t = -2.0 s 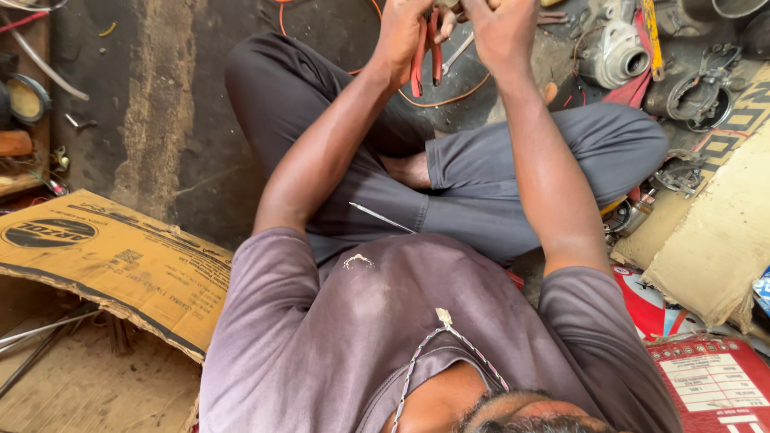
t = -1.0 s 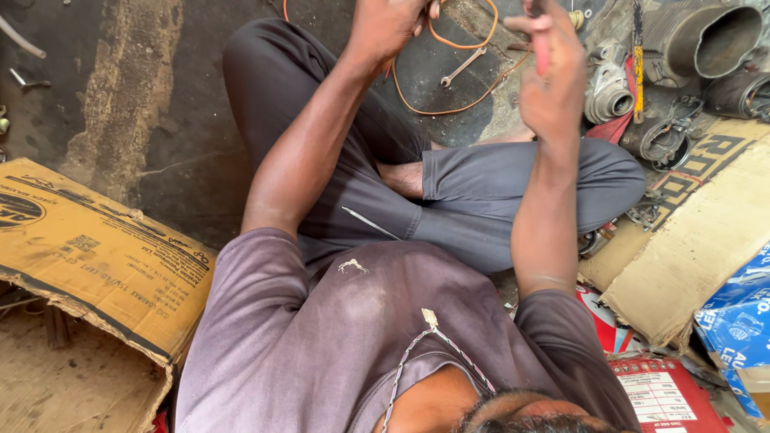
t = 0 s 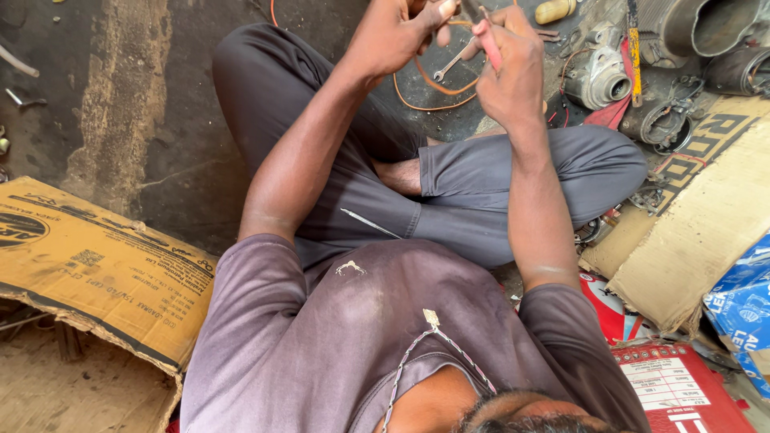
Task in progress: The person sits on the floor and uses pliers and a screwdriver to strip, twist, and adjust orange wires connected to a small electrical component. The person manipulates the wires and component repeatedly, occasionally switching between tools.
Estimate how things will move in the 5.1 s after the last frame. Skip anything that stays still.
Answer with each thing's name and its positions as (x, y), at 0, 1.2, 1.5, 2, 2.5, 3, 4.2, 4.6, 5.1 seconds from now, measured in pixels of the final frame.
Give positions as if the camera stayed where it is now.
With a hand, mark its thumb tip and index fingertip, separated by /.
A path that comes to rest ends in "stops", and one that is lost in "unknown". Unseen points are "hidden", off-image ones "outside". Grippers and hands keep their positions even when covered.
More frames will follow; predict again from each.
red-handled pliers: (484, 31) (507, 31) (509, 29) (501, 33) (511, 48) (513, 50) (539, 35) (529, 83) (529, 83)
light orange wire: (445, 89) (446, 89) (457, 84) (462, 70) (482, 18) (471, 3) (480, 28) (494, 29) (491, 15)
left hand: (451, 6)/(442, 28) (457, 6)/(461, 4) outside/(467, 2) (505, 33)/(450, 29) (514, 52)/(456, 39) (508, 53)/(456, 46) (476, 38)/(442, 35) (487, 57)/(466, 46) (503, 50)/(483, 36)
right hand: (492, 55)/(474, 47) (496, 53)/(484, 30) (498, 33)/(490, 20) (493, 68)/(491, 61) (489, 97)/(485, 63) (500, 96)/(487, 90) (512, 62)/(526, 37) (538, 32)/(537, 23) (508, 18)/(506, 20)

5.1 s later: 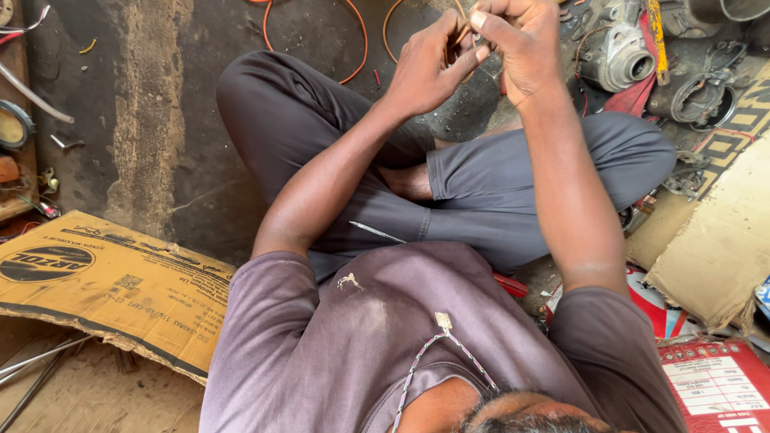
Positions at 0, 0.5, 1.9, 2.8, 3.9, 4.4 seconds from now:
light orange wire: (462, 17) (465, 28) (455, 43) (458, 30) (465, 1) (469, 2)
left hand: (480, 49)/(459, 38) (456, 22)/(459, 23) (447, 13)/(451, 16) (451, 14)/(453, 11) outside/(459, 2) (450, 3)/(455, 2)
right hand: (479, 18)/(477, 20) (474, 18)/(473, 18) (466, 27)/(469, 24) (453, 37)/(456, 34) (477, 14)/(469, 5) outside/(486, 44)

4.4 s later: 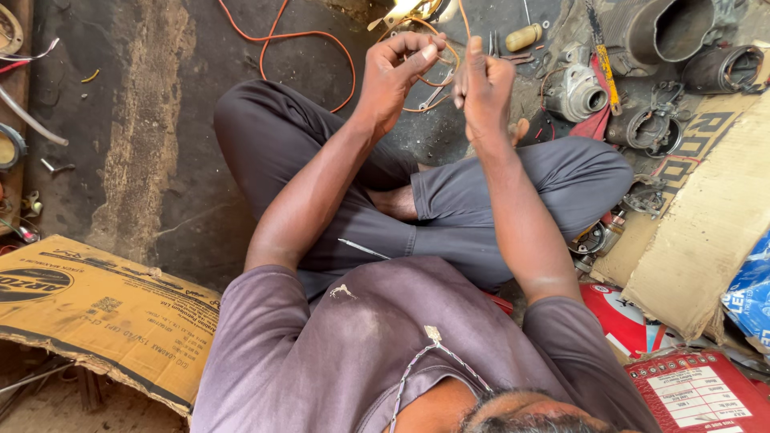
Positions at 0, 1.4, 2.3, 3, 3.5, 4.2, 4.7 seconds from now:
light orange wire: (445, 51) (443, 52) (447, 55) (434, 65) (439, 65) (446, 59) (443, 46)
left hand: (429, 51)/(433, 51) (432, 53)/(437, 49) (400, 33)/(409, 31) (414, 42)/(420, 39) (427, 65)/(426, 71) (424, 42)/(421, 42) (416, 29)/(425, 33)
right hand: (469, 41)/(461, 86) (447, 57)/(459, 59) (471, 45)/(466, 55) (440, 57)/(445, 46) (463, 57)/(453, 49) (460, 31)/(455, 33) (451, 4)/(446, 16)

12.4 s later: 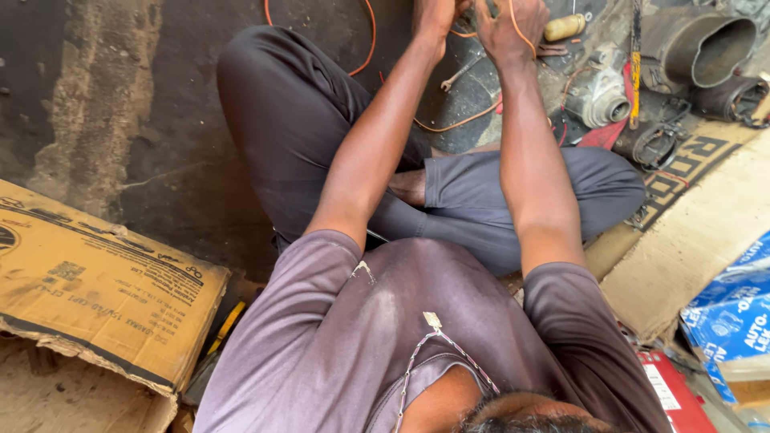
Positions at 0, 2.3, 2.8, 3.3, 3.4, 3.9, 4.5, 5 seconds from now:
red-handled screwdriver: (380, 237) (457, 270) (564, 277) (626, 64) (626, 52) (634, 41) (632, 55) (649, 46)
light orange wire: (475, 34) (460, 153) (460, 153) (492, 121) (495, 119) (503, 112) (505, 112) (496, 114)
red-orange wire: (372, 26) hidden (419, 54) (413, 31) (414, 31) (407, 41) (415, 38) (420, 40)
right hand: (479, 2)/(494, 1) (497, 318)/(497, 297) (562, 286)/(564, 270) (665, 35)/(686, 16) (647, 44)/(660, 19) (650, 48)/(659, 5) (636, 78)/(660, 41) (667, 80)/(667, 52)

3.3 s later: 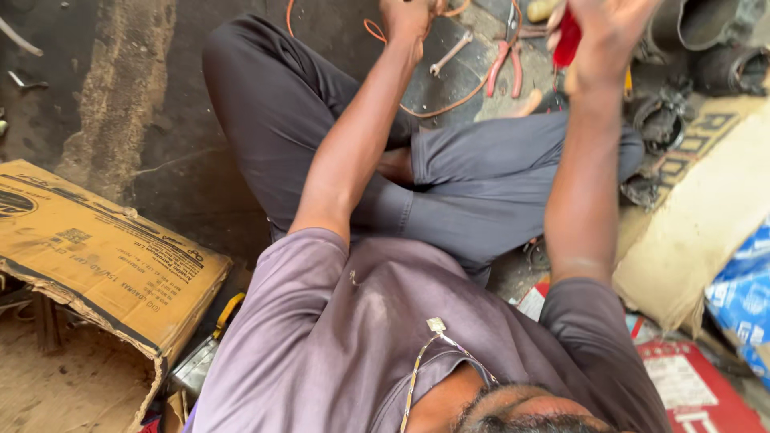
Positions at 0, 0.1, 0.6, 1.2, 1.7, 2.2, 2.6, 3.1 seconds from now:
red-handled screwdriver: (567, 30) (566, 19) (571, 7) (572, 21) (579, 5) outside outside outside
left hand: outside/(429, 2) outside outside outside outside outside stops
right hand: outside outside outside (567, 35)/outside (593, 29)/(589, 2) (620, 8)/outside (636, 12)/outside (646, 26)/(625, 5)

